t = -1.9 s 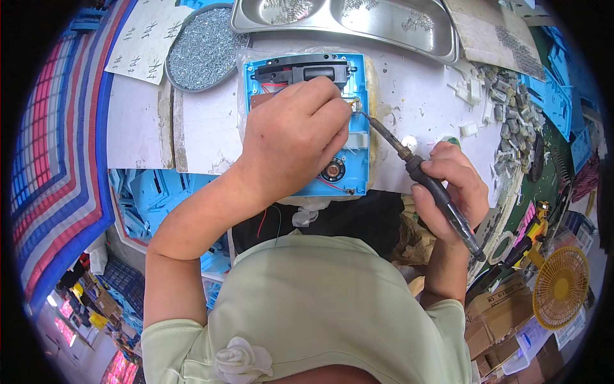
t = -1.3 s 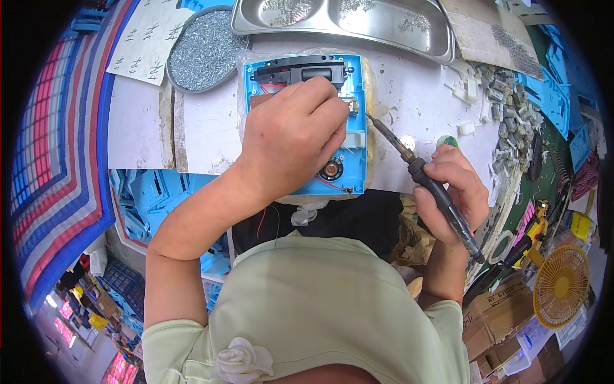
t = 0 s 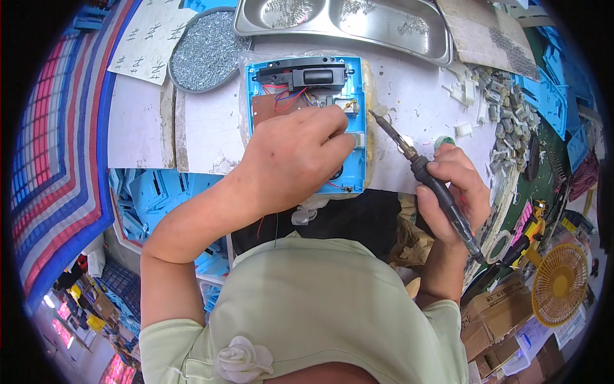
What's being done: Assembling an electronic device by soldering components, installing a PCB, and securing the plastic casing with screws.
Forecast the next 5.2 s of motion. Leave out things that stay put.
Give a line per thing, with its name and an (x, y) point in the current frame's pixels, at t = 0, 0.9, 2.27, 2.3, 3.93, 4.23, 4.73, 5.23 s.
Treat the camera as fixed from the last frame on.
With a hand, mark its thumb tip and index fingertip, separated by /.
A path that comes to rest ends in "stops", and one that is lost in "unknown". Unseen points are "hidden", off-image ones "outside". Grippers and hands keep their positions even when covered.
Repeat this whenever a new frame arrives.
black soldering iron: (431, 182) (431, 178) (414, 185) (415, 185) (423, 187) stops
left hand: (330, 154)/(347, 140) (335, 118)/(338, 109) stops
right hand: (415, 183)/(434, 163) (416, 181)/(433, 159) (398, 182)/(411, 170) (399, 183)/(412, 170) (407, 186)/(423, 171) stops

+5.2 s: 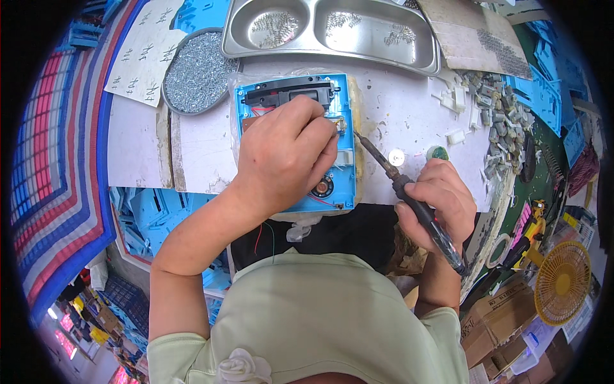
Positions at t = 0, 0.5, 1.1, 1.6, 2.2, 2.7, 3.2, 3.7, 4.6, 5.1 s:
black soldering iron: (413, 200) (420, 200) (415, 190) (396, 229) (383, 217) (387, 224) (392, 218) (390, 224) (420, 229) (479, 235)
left hand: (328, 140)/(329, 130) (320, 166)/(332, 152) (310, 161)/(315, 151) (308, 171)/(310, 165) (309, 172)/(309, 166) (309, 172)/(310, 165) (313, 174)/(314, 169) (314, 178)/(314, 172) (313, 180)/(313, 173) (308, 176)/(309, 167)
right hand: (397, 200)/(409, 184) (404, 197)/(419, 184) (404, 190)/(425, 170) (404, 232)/(410, 209) (388, 220)/(391, 198) (397, 227)/(405, 204) (398, 226)/(408, 202) (392, 227)/(396, 205) (428, 229)/(439, 202) (481, 230)/(493, 210)

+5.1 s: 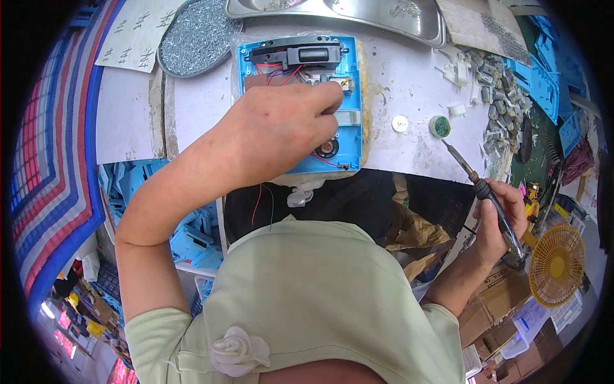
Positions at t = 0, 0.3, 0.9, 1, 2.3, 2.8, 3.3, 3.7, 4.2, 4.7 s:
black soldering iron: (488, 200) (551, 229) (554, 173) stops
left hand: (313, 138)/(315, 128) (297, 136)/(306, 125) (283, 129)/(304, 110) (279, 125)/(294, 110) (316, 120)/(328, 103) (328, 104)/(335, 83) (332, 104)/(339, 84) (330, 102)/(336, 82) (331, 92)/(338, 76) (319, 88)/(320, 77)
right hand: (484, 201)/(495, 183) (543, 225)/(547, 225) (544, 188)/(539, 173) (497, 169)/(502, 156) (352, 88)/(373, 91) (364, 87)/(375, 89) (366, 83)/(376, 96) (359, 83)/(372, 96) (355, 88)/(372, 94) (343, 92)/(360, 95)

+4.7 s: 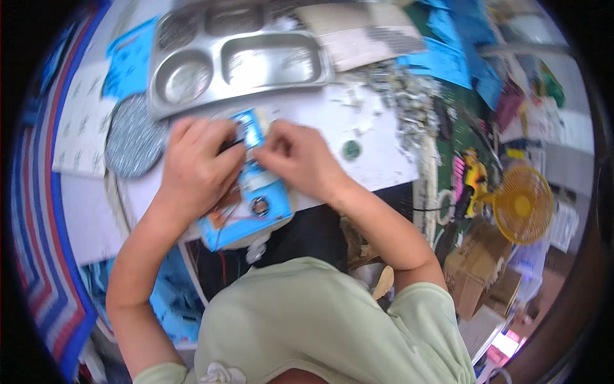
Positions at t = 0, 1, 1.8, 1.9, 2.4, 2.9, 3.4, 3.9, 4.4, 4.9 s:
blue plastic back cover: hidden (512, 52) (252, 156) (251, 168) (232, 176) stops
left hand: (239, 161)/(237, 152) (231, 145)/(254, 101) (226, 186)/(193, 136) (229, 191)/(194, 138) (216, 203)/(185, 165) (212, 204)/(181, 169) (209, 217)/(188, 188) (147, 145)/(141, 147) (139, 139)/(133, 143) (170, 162)/(168, 166)
right hand: (260, 156)/(275, 153) (538, 75)/(540, 73) (301, 176)/(311, 127) (293, 187)/(301, 145) (280, 191)/(272, 149) (288, 193)/(282, 157) (285, 184)/(267, 162) (261, 169)/(256, 156) (148, 109)/(155, 102) (149, 108)/(149, 105)

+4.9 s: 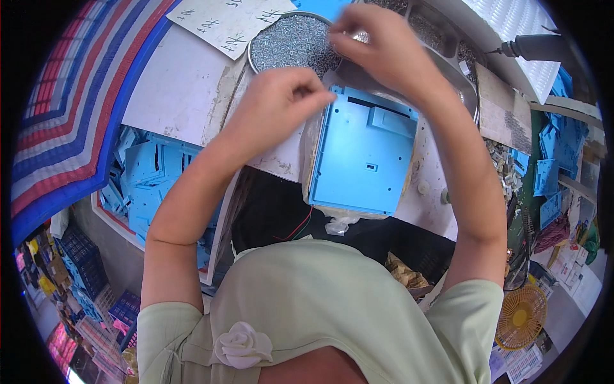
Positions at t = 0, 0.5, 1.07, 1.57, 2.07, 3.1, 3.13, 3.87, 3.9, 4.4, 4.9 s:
gray electric screwdriver: (541, 48) (541, 48) (541, 48) (541, 48) (541, 48) (541, 48) (541, 48) (541, 48) (541, 48) (541, 48) (538, 64)
left hand: (326, 100)/(316, 101) (341, 107)/(316, 103) (288, 58)/(281, 47) (291, 49)/(288, 43) (319, 72)/(317, 67) (328, 166)/(334, 165) (331, 167)/(337, 165) (315, 159)/(322, 156) (314, 160)/(322, 157) (307, 156)/(311, 150) (318, 163)/(322, 160)
right hand: (337, 41)/(334, 38) (422, 114)/(417, 104) (388, 66)/(386, 54) (309, 24)/(316, 25) (333, 17)/(337, 17) (400, 172)/(411, 165) (399, 170)/(410, 164) (401, 171)/(406, 160) (401, 171)/(406, 160) (419, 187)/(427, 177) (387, 199)/(397, 191)

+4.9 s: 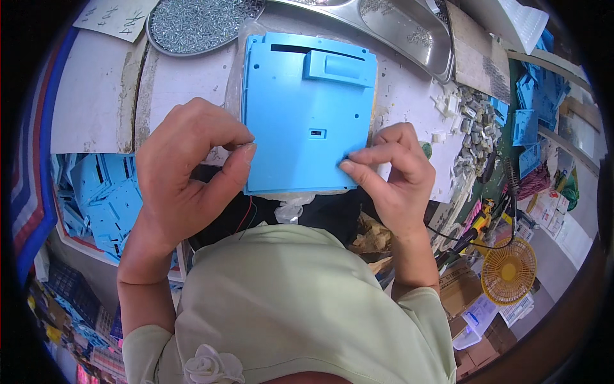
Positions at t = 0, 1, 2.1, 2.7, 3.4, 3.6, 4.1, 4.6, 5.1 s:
gray electric screwdriver: (529, 11) (517, 37) (548, 149) (481, 265) (462, 256) (519, 218) (517, 88) (567, 172) (535, 178)
left hand: (239, 145)/(240, 142) (297, 140)/(309, 132) outside (258, 66)/(259, 52) (301, 149)/(309, 140) (300, 148)/(307, 138) (299, 157)/(302, 153) (304, 140)/(310, 131) (270, 131)/(264, 124)

